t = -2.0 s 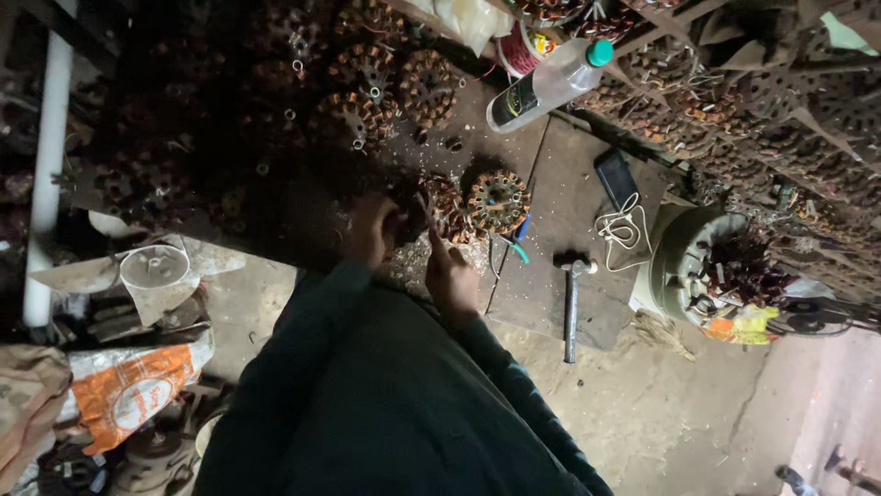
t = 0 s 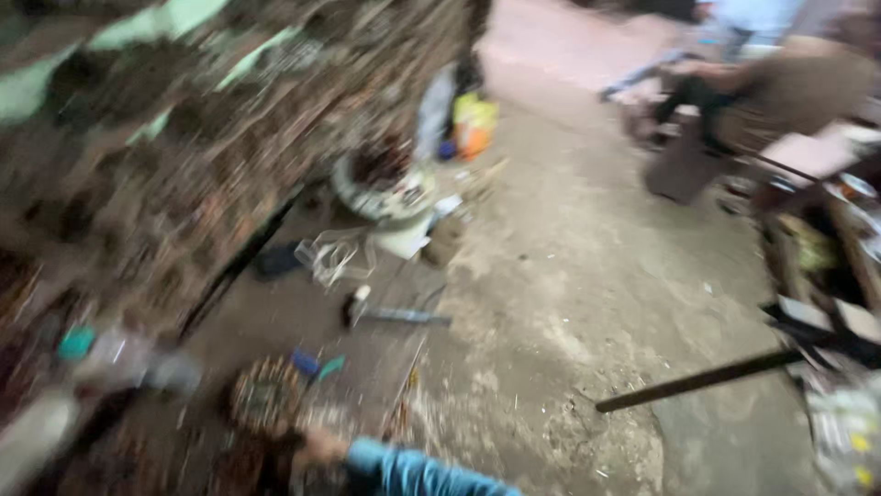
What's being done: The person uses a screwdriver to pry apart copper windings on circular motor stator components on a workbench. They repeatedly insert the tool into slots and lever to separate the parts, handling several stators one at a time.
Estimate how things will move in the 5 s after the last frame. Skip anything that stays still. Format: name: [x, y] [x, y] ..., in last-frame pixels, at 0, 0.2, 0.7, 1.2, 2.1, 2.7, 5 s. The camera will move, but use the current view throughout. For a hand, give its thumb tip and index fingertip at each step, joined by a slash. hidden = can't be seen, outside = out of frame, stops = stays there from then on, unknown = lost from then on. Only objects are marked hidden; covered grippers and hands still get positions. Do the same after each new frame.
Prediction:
green-handled screwdriver: hidden hidden [291, 442] [294, 439] [288, 469] [290, 469] hidden
bare gray slotted stator: hidden [275, 476] [298, 488] [296, 488] outside outside outside
left hand: [239, 479]/[233, 461] outside/[249, 483] outside outside [282, 495]/[270, 490] outside unknown
right hand: [287, 466]/[290, 461] [277, 463]/[272, 467] [278, 463]/[271, 455] [288, 456]/[289, 439] outside/[294, 477] outside/[282, 475] outside/[268, 478]

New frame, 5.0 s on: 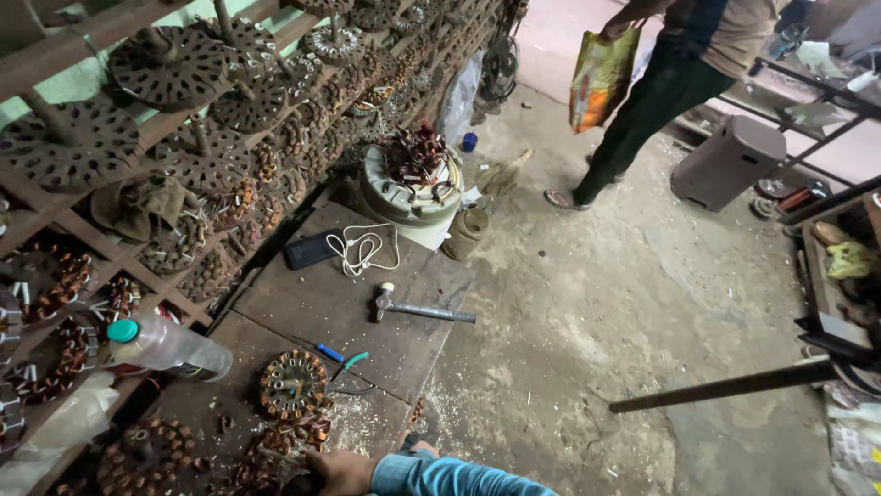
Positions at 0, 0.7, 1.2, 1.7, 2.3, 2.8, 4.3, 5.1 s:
green-handled screwdriver: hidden hidden hidden outside [298, 488] outside [432, 397] [375, 451]
bare gray slotted stator: [299, 484] outside outside outside outside outside [357, 360] [358, 365]
right hand: outside/[298, 454] [352, 434]/[340, 401] outside/[316, 481] outside/[339, 494] outside/[284, 489] [323, 480]/[289, 483] [430, 404]/[425, 392] [389, 454]/[380, 445]

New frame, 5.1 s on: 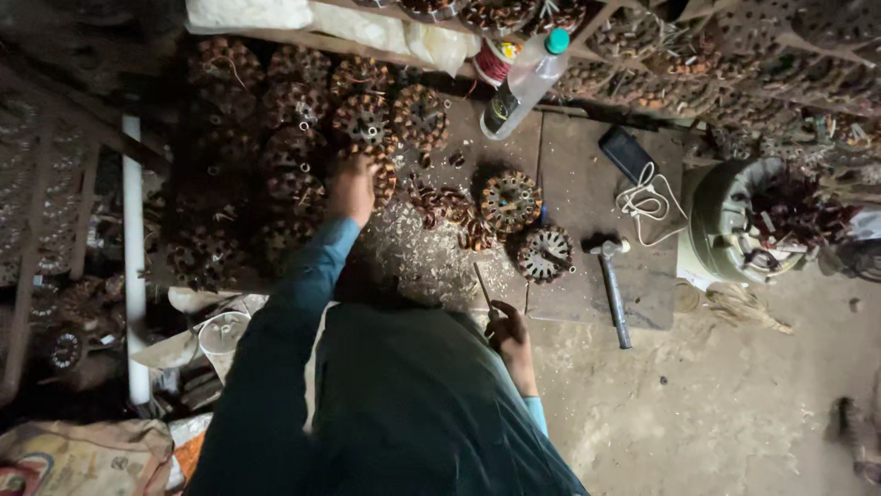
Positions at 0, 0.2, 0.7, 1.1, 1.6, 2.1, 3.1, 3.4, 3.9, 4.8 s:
green-handled screwdriver: [490, 303] [491, 305] [483, 281] [487, 290] [516, 294] [491, 266] [475, 276] [473, 287] [479, 289] [553, 246]
copper-wound stator with blue rim: [368, 178] [387, 213] [451, 276] [449, 263] [462, 263] [455, 269] [459, 256] [461, 262] [468, 269] [478, 275]
left hand: [373, 167]/[370, 161] [364, 188]/[366, 188] [436, 229]/[434, 243] [456, 264]/[437, 258] [445, 244]/[446, 250] [431, 264]/[434, 270] [447, 281]/[456, 241] [444, 282]/[456, 249] [444, 281]/[466, 257] [483, 278]/[493, 256]
right hand: [495, 318]/[495, 305] [495, 322]/[494, 305] [485, 293]/[481, 281] [486, 304]/[481, 297] [520, 310]/[516, 294] [505, 283]/[489, 270] [474, 295]/[469, 280] [475, 294]/[473, 286] [477, 310]/[476, 300] [567, 228]/[577, 242]

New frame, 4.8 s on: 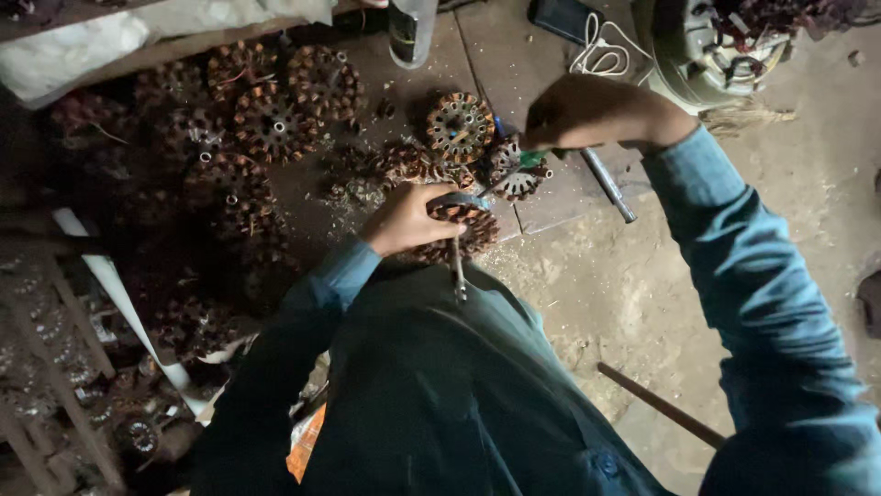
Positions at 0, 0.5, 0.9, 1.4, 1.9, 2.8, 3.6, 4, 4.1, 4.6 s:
green-handled screwdriver: [512, 172] [497, 189] [493, 194] [519, 214] [534, 196] [461, 229] [450, 252] [464, 258] [462, 256] [450, 260]
copper-wound stator with blue rim: [456, 225] [453, 245] [449, 244] [455, 248] [421, 208] [422, 227] stops
left hand: [459, 231]/[460, 203] [453, 251]/[450, 227] [451, 247]/[438, 219] [460, 254]/[449, 222] [410, 215]/[419, 192] [436, 246]/[419, 214] [429, 262]/[421, 223] [431, 255]/[421, 224] [430, 252]/[420, 222] [428, 242]/[424, 220]
right hand: [518, 148]/[535, 155] [503, 178]/[503, 164] [506, 185]/[524, 175] [540, 207]/[544, 203] [532, 194]/[539, 186] [468, 231]/[465, 229] [461, 270]/[463, 271] [465, 269]/[468, 269] [459, 266]/[464, 270] [452, 261]/[453, 268]

